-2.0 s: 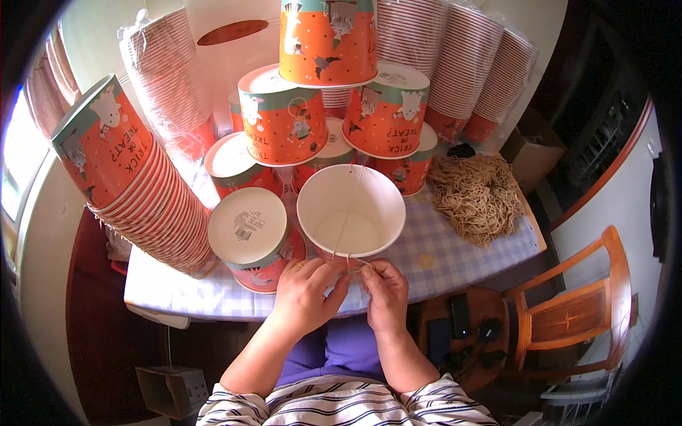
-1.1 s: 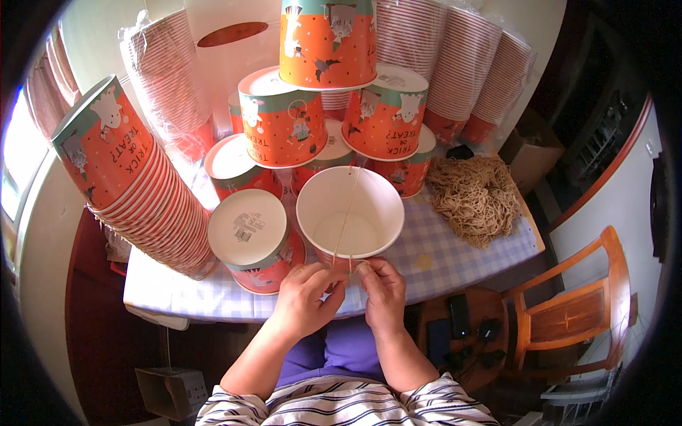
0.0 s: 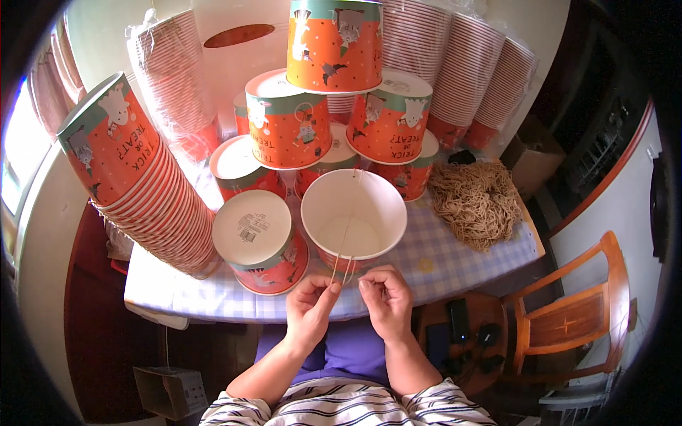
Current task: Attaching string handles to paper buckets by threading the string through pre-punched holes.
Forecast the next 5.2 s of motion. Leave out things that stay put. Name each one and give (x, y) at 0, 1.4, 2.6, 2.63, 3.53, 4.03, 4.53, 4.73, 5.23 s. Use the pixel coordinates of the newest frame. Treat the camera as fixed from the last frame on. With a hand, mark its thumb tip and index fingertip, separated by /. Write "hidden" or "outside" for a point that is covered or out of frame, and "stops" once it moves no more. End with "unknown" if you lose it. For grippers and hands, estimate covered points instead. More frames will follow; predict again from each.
left hand: (335, 286)/(335, 284) (325, 294)/(322, 294) (344, 292)/(347, 283) (345, 292)/(347, 283) (349, 288)/(349, 281) (346, 292)/(349, 284) (347, 294)/(351, 289) stops
right hand: (362, 281)/(365, 280) (365, 261)/(356, 266) (356, 278)/(356, 272) (355, 278)/(356, 272) (364, 273)/(361, 276) (356, 273)/(354, 272) (357, 260)/(355, 263) stops

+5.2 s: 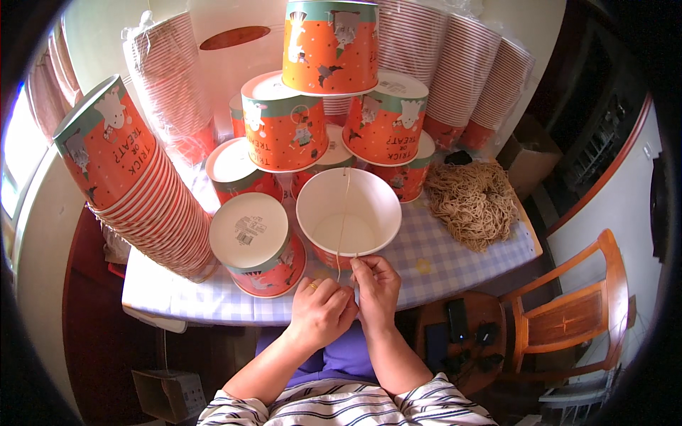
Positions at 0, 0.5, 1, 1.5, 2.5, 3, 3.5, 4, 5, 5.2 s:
open orange paper bucket with white interior: (347, 216) (347, 216) (347, 216) (354, 218) (362, 219) (359, 219) (361, 220) (361, 219) (381, 229) (386, 237)
tan string handle: (339, 255) (337, 253) (347, 237) (357, 246) (375, 264) (367, 266) (368, 269) (372, 269) (427, 228) (438, 219)
left hand: (346, 300)/(349, 296) (345, 301)/(345, 287) (330, 278)/(328, 244) (335, 270)/(335, 251) (367, 269)/(367, 255) (362, 269)/(362, 263) (364, 272)/(366, 261) (366, 271)/(376, 256) (345, 276)/(360, 267) (336, 259)/(351, 247)
right hand: (355, 260)/(353, 263) (397, 243)/(396, 249) (342, 214)/(345, 224) (402, 238)/(400, 237) (368, 278)/(377, 269) (364, 274)/(372, 269) (366, 276)/(366, 278) (365, 276)/(365, 271) (445, 238)/(443, 236) (441, 237)/(440, 230)

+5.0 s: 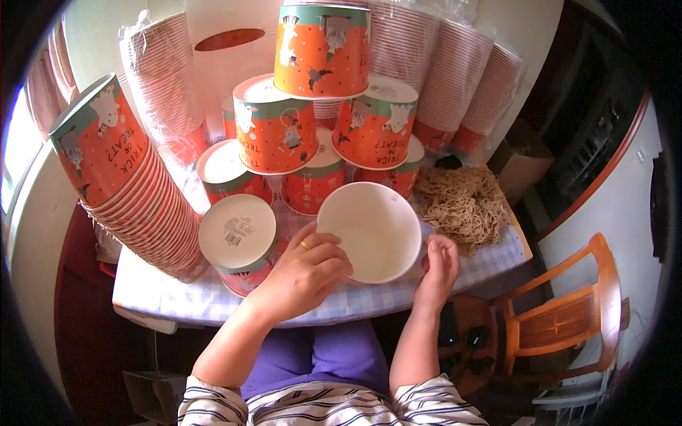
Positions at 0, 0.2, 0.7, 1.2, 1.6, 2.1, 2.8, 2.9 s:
open orange paper bucket with white interior: (369, 232) (374, 240) (357, 227) (362, 221) stops
tan string handle: (415, 232) (426, 223) (403, 245) (378, 266) (383, 259) hidden hidden hidden
left hand: (333, 278)/(347, 269) (324, 261)/(339, 250) (363, 282)/(369, 275) (369, 275)/(373, 258) (380, 265)/(380, 256) (388, 263)/(385, 252) (389, 258)/(380, 258) (389, 258)/(379, 258)
right hand: (433, 242)/(431, 240) (429, 241)/(429, 234) (419, 265)/(414, 268) (371, 268)/(380, 264) (377, 262)/(383, 261) stops

